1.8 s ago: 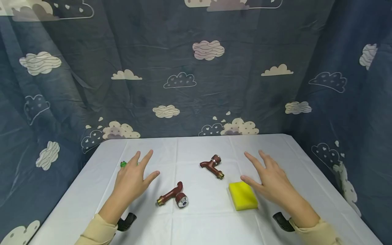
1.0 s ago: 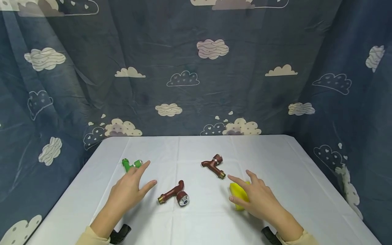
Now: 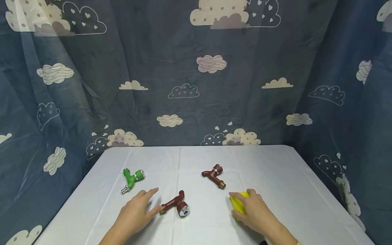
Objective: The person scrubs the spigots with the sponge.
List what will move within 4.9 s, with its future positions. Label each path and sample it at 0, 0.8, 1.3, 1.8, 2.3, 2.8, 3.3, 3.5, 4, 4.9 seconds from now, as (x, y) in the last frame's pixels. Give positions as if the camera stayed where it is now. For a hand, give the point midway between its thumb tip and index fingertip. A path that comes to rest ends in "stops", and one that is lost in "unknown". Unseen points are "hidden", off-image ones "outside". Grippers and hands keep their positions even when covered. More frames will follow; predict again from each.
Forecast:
yellow sponge: (239, 203) (237, 205) (234, 202) (235, 203) (236, 204) (239, 204) (238, 202) (238, 201) (236, 192) (219, 186)
brown spigot with chrome cap: (176, 201) (176, 201) (176, 201) (176, 202) (177, 202) (178, 202) (181, 186) (184, 184) (197, 180) (206, 173)
left hand: (166, 197) (174, 203) (177, 206) (179, 207) (179, 206) (178, 203) (185, 191) (189, 188) (199, 184) (214, 186)
right hand: (235, 203) (236, 198) (232, 194) (231, 195) (232, 196) (236, 195) (235, 195) (235, 193) (233, 187) (216, 191)

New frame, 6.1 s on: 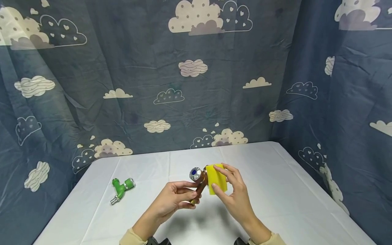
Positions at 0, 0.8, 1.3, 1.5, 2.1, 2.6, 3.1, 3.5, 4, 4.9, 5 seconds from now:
yellow sponge: (216, 179) (206, 188) (201, 194) (197, 199) (200, 195) (207, 188) (213, 183) (214, 182) (215, 182) (210, 182) (207, 185)
brown spigot with chrome cap: (201, 184) (195, 175) (196, 172) (195, 173) (197, 174) (196, 176) (196, 181) (198, 183) (200, 183) (199, 177) (196, 174)
left hand: (205, 189) (201, 184) (198, 179) (197, 178) (199, 180) (201, 182) (201, 185) (201, 188) (202, 191) (205, 182) (203, 181)
right hand: (219, 175) (207, 190) (203, 197) (199, 203) (201, 199) (207, 191) (214, 185) (216, 181) (220, 173) (213, 178) (210, 184)

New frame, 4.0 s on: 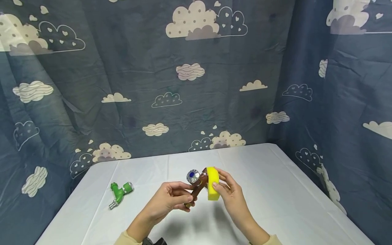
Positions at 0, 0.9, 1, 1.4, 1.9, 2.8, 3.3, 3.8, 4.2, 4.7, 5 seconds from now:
yellow sponge: (213, 184) (209, 184) (205, 187) (197, 196) (199, 196) (210, 183) (214, 181) (214, 184) (212, 184) (204, 192) (201, 196)
brown spigot with chrome cap: (199, 186) (197, 179) (195, 176) (194, 173) (195, 174) (195, 180) (197, 183) (198, 183) (198, 184) (193, 179) (193, 176)
left hand: (201, 193) (203, 184) (202, 183) (197, 179) (198, 182) (200, 185) (198, 186) (200, 189) (202, 190) (199, 186) (198, 184)
right hand: (218, 175) (211, 180) (209, 186) (200, 199) (199, 204) (211, 188) (216, 182) (215, 179) (214, 181) (205, 192) (204, 197)

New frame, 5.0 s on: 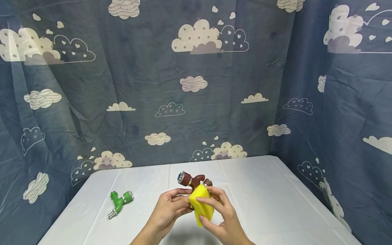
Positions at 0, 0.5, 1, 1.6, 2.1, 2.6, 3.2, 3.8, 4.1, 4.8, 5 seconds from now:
yellow sponge: (202, 205) (197, 210) (202, 205) (213, 192) (216, 191) (217, 191) (216, 192) (213, 195) (205, 201) (202, 203) (202, 204)
brown spigot with chrome cap: (194, 184) (191, 182) (194, 185) (197, 193) (198, 192) (201, 190) (202, 193) (201, 200) (200, 220) (192, 186) (189, 184)
left hand: (199, 193) (196, 189) (199, 193) (200, 200) (200, 200) (202, 195) (203, 196) (206, 205) (208, 206) (201, 197) (198, 193)
right hand: (204, 206) (199, 216) (202, 211) (216, 194) (221, 183) (226, 181) (225, 183) (217, 187) (207, 198) (206, 204) (205, 205)

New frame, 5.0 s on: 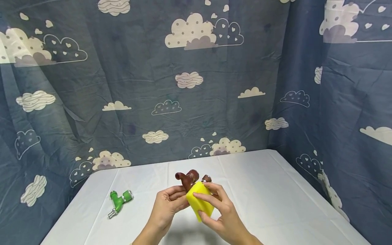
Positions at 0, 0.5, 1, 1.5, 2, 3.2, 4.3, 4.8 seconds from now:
yellow sponge: (200, 201) (198, 204) (199, 203) (200, 202) (202, 200) (211, 198) (217, 189) (209, 186)
brown spigot with chrome cap: (187, 182) (178, 177) (177, 178) (178, 178) (184, 181) (192, 203) (192, 191) (190, 182)
left hand: (196, 190) (189, 183) (189, 183) (191, 184) (196, 188) (195, 212) (200, 196) (200, 186)
right hand: (203, 202) (201, 205) (202, 204) (204, 200) (206, 198) (215, 187) (226, 179) (218, 178)

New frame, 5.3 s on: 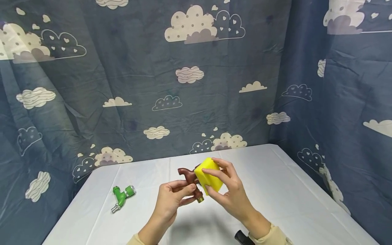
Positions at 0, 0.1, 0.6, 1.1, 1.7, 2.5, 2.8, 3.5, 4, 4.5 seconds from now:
yellow sponge: (209, 176) (208, 175) (212, 183) (214, 177) (206, 188) (220, 186) (222, 186) (224, 185) (227, 184) (233, 184)
brown spigot with chrome cap: (192, 179) (191, 183) (194, 192) (192, 188) (179, 179) (167, 198) (166, 201) stops
left hand: (202, 184) (202, 186) (202, 199) (203, 194) (187, 184) (173, 201) (172, 204) (168, 206) (163, 205) (138, 185)
right hand: (210, 178) (209, 180) (215, 178) (221, 172) (211, 184) (223, 182) (225, 182) (227, 181) (231, 179) (237, 176)

